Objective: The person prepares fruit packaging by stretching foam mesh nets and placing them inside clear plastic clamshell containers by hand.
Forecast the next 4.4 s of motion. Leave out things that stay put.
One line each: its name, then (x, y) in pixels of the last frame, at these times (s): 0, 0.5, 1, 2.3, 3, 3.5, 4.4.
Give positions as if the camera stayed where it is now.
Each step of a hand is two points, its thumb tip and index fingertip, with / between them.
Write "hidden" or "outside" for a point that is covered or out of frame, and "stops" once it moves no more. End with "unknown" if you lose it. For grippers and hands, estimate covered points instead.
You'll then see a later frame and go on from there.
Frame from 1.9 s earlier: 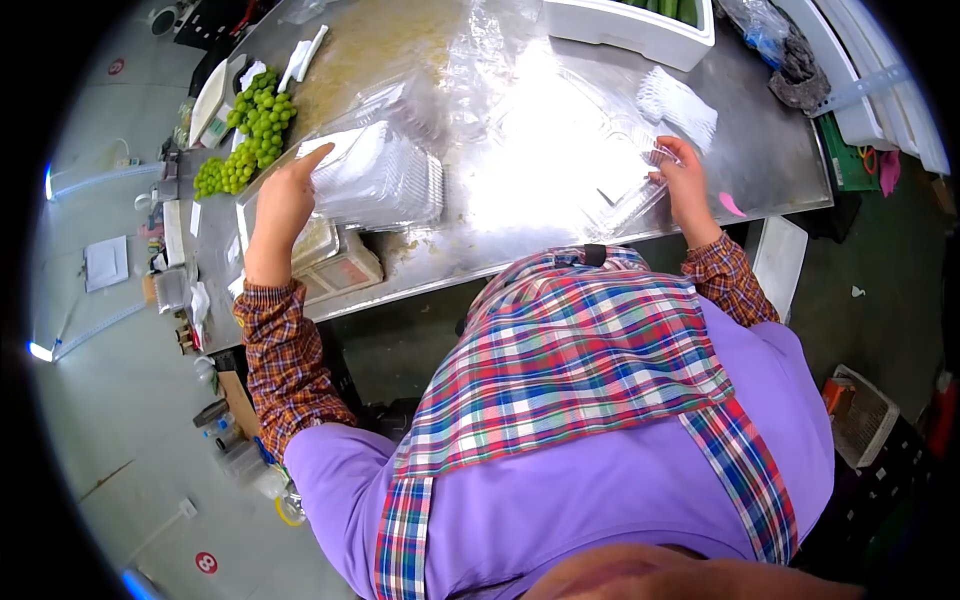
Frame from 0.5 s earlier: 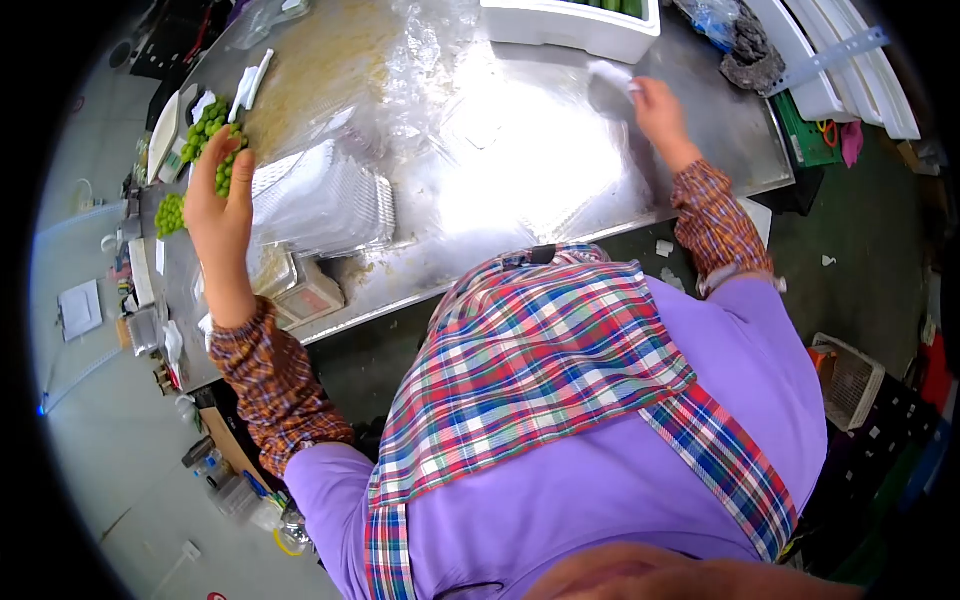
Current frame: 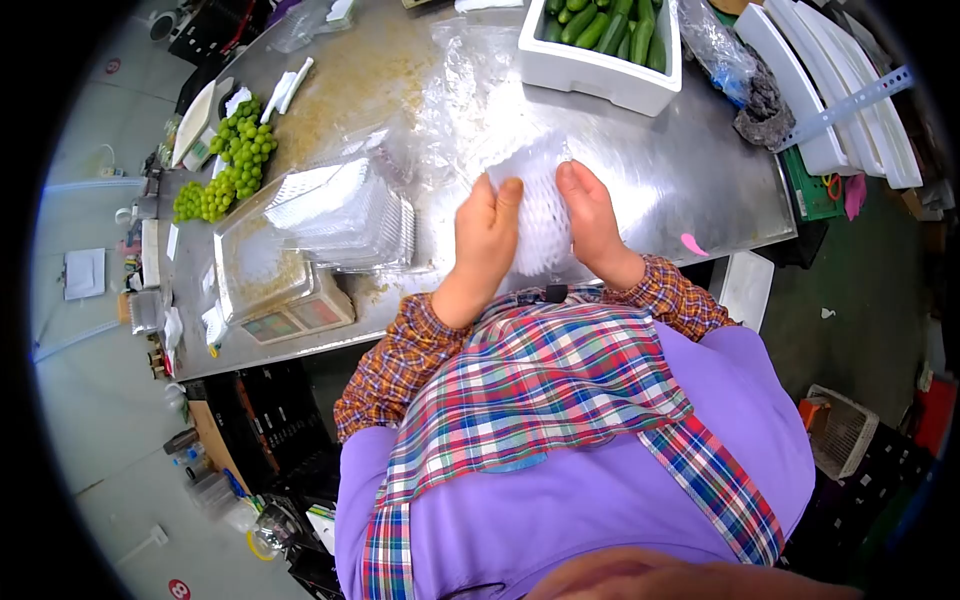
white foam mesh net: (537, 210) (525, 188) (528, 192) (551, 228) (558, 211) (571, 226) (551, 211)
clear plastic clamshell container: (543, 187) (543, 187) (543, 187) (543, 187) (543, 187) (543, 187) (519, 215)
left hand: (516, 180)/(512, 194) (370, 205)/(395, 224) (358, 213)/(386, 227) (516, 214)/(517, 200) (519, 206)/(520, 188) (541, 208)/(552, 198) (497, 239)/(497, 214)
right hand: (554, 171)/(533, 177) (674, 125)/(650, 118) (677, 127)/(651, 120) (593, 250)/(579, 246) (587, 238)/(575, 238) (605, 246)/(593, 250) (596, 232)/(577, 224)

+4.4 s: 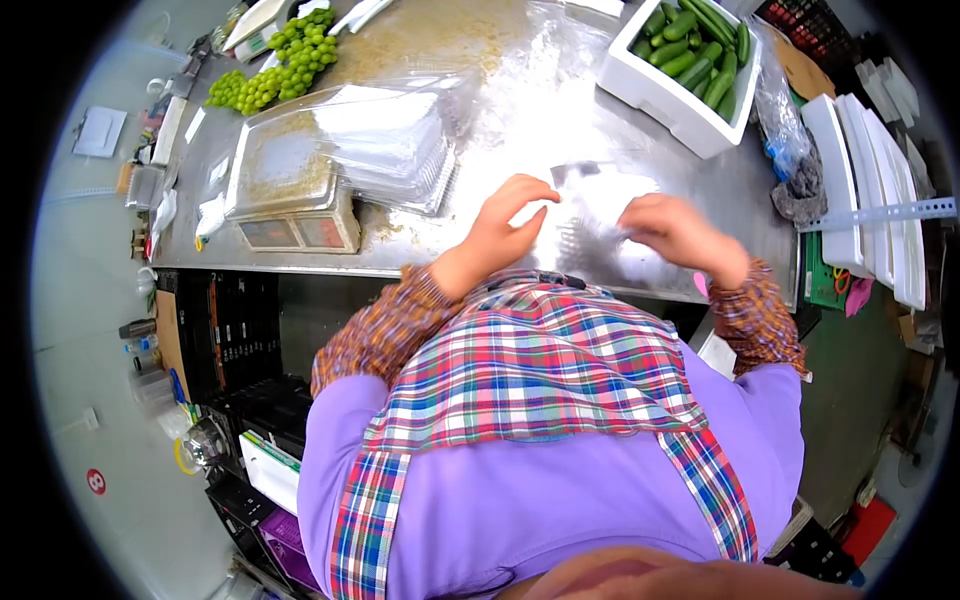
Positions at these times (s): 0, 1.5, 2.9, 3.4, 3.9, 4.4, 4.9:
white foam mesh net: (605, 206) (385, 21) outside (436, 2) outside outside outside
clear plastic clamshell container: (597, 192) (402, 5) outside outside outside outside outside
stack of foam-lined clamshell containers: (384, 142) (446, 60) (452, 74) (452, 75) (414, 14) (412, 1) outside
white foam mesh net: (369, 12) (369, 12) outside outside outside outside (148, 55)
white foam mesh net: hidden (296, 21) outside outside outside outside (172, 23)
white foam mesh net: (357, 12) (357, 12) outside outside outside outside (172, 90)
left hand: (546, 213)/(557, 189) (359, 147)/(383, 142) (363, 4)/outside outside outside outside (143, 88)/(126, 75)
right hand: (636, 240)/(622, 226) (433, 61)/(420, 50) (441, 47)/(422, 38) (443, 50)/(421, 40) (411, 9)/(402, 3) outside outside

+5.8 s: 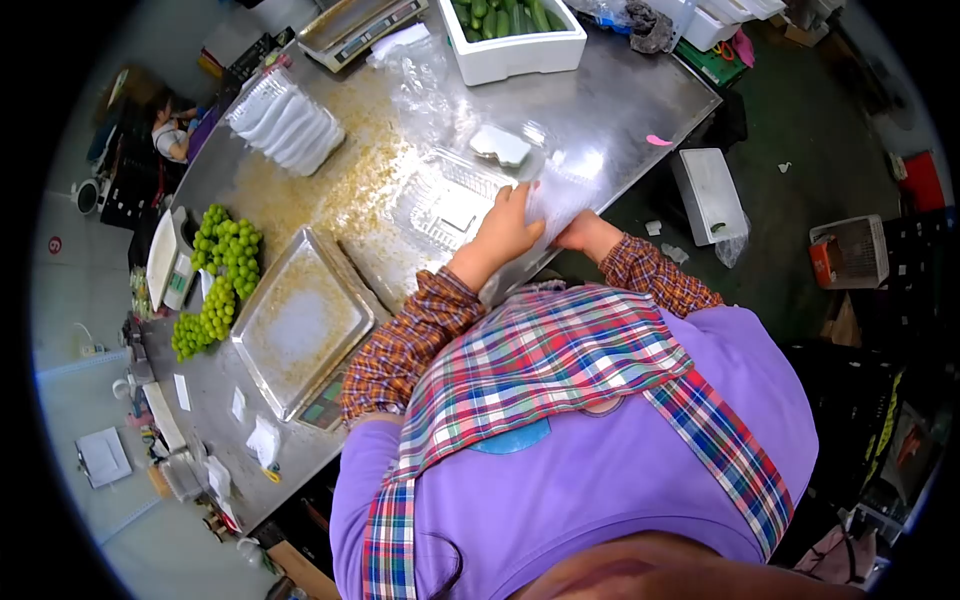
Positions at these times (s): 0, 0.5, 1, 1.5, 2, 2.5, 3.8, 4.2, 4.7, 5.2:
white foam mesh net: (558, 195) (611, 143) (584, 63) (566, 26) (505, 132) (442, 143) (434, 201) (463, 218) (470, 215) (474, 199)
white foam mesh net: (561, 187) (581, 166) (536, 138) stops
white foam mesh net: (525, 110) (616, 96) (582, 112) (567, 104) stops
clear plastic clamshell container: (477, 177) (483, 161) (440, 169) (435, 195) (435, 195) (435, 195) (435, 195) (435, 195) (435, 195) (442, 186)
clear plastic clamshell container: (477, 180) (478, 170) (429, 188) hidden hidden hidden hidden hidden hidden hidden
left hand: (542, 222)/(525, 182) (424, 238)/(438, 225) (488, 229)/(475, 234) (473, 198)/(464, 192) (473, 159)/(472, 157) (381, 164)/(382, 163) (377, 195)/(387, 186) (442, 229)/(443, 223) (462, 222)/(458, 206) (509, 240)/(499, 239)
right hand: (550, 183)/(528, 190) (607, 100)/(591, 102) (594, 60)/(595, 50) outside (486, 135)/(469, 139) (450, 112)/(438, 125) (500, 210)/(486, 221) (496, 218)/(486, 232) (497, 223)/(490, 233) (505, 163)/(494, 164)

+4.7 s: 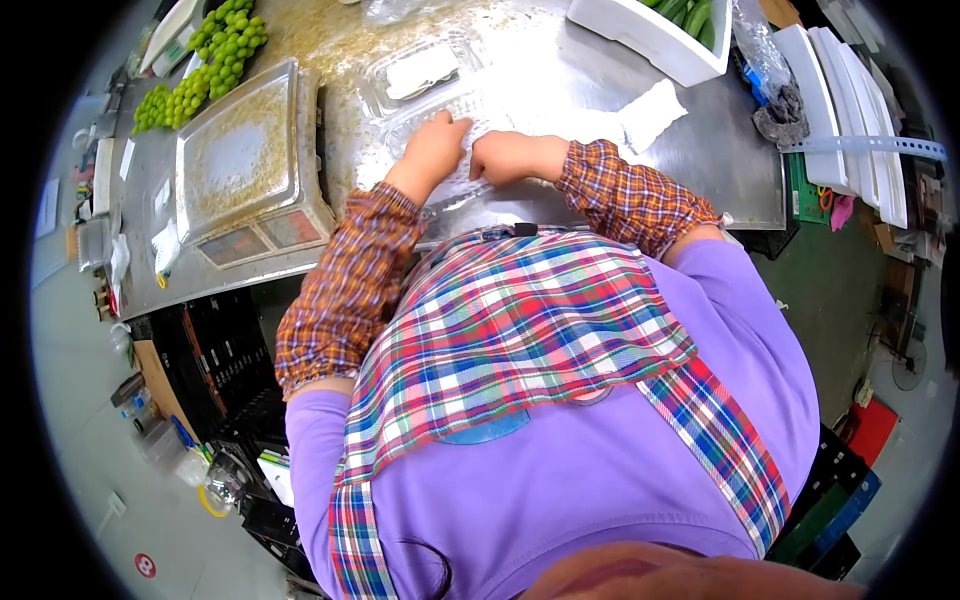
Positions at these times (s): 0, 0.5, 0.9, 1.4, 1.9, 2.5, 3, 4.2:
white foam mesh net: (462, 157) (473, 149) (497, 137) (509, 133) (492, 114) (407, 98) (444, 140) (444, 140)
clear plastic clamshell container: (439, 108) (450, 111) (459, 110) (453, 113) (443, 72) (383, 61) (420, 105) (420, 105)
clear plastic clamshell container: hidden hidden hidden hidden (443, 137) (602, 97) (592, 131) (602, 127)
clear plastic clamshell container: hidden hidden hidden hidden (457, 148) (622, 108) (609, 142) (634, 197)
left hand: (458, 148)/(466, 129) (488, 203)/(478, 194) (491, 181)/(480, 182) (487, 157)/(482, 153) (401, 131)/(388, 113) (404, 139)/(403, 138) (571, 220)/(570, 211) (556, 99)/(559, 103)
right hand: (491, 173)/(478, 177) (540, 130)/(527, 123) (555, 182)/(548, 177) (516, 187)/(506, 171) (498, 187)/(494, 185) (646, 183)/(636, 176) (604, 220)/(599, 214) (602, 223)/(599, 214)

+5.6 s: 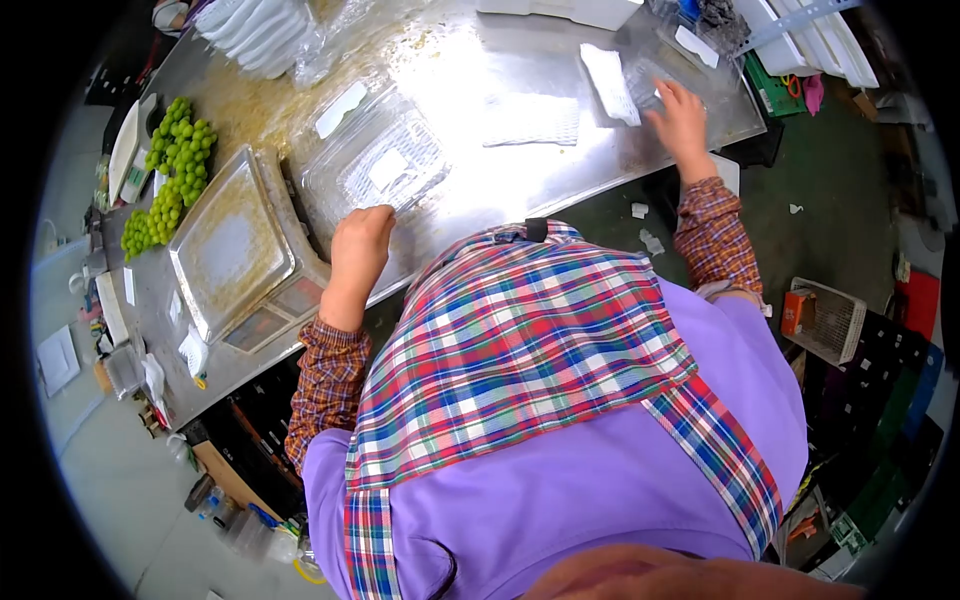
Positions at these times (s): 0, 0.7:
white foam mesh net: (531, 120) (422, 107)
left hand: (393, 222)/(390, 216) (392, 127)/(394, 121)
right hand: (652, 106)/(654, 81) (443, 86)/(443, 82)

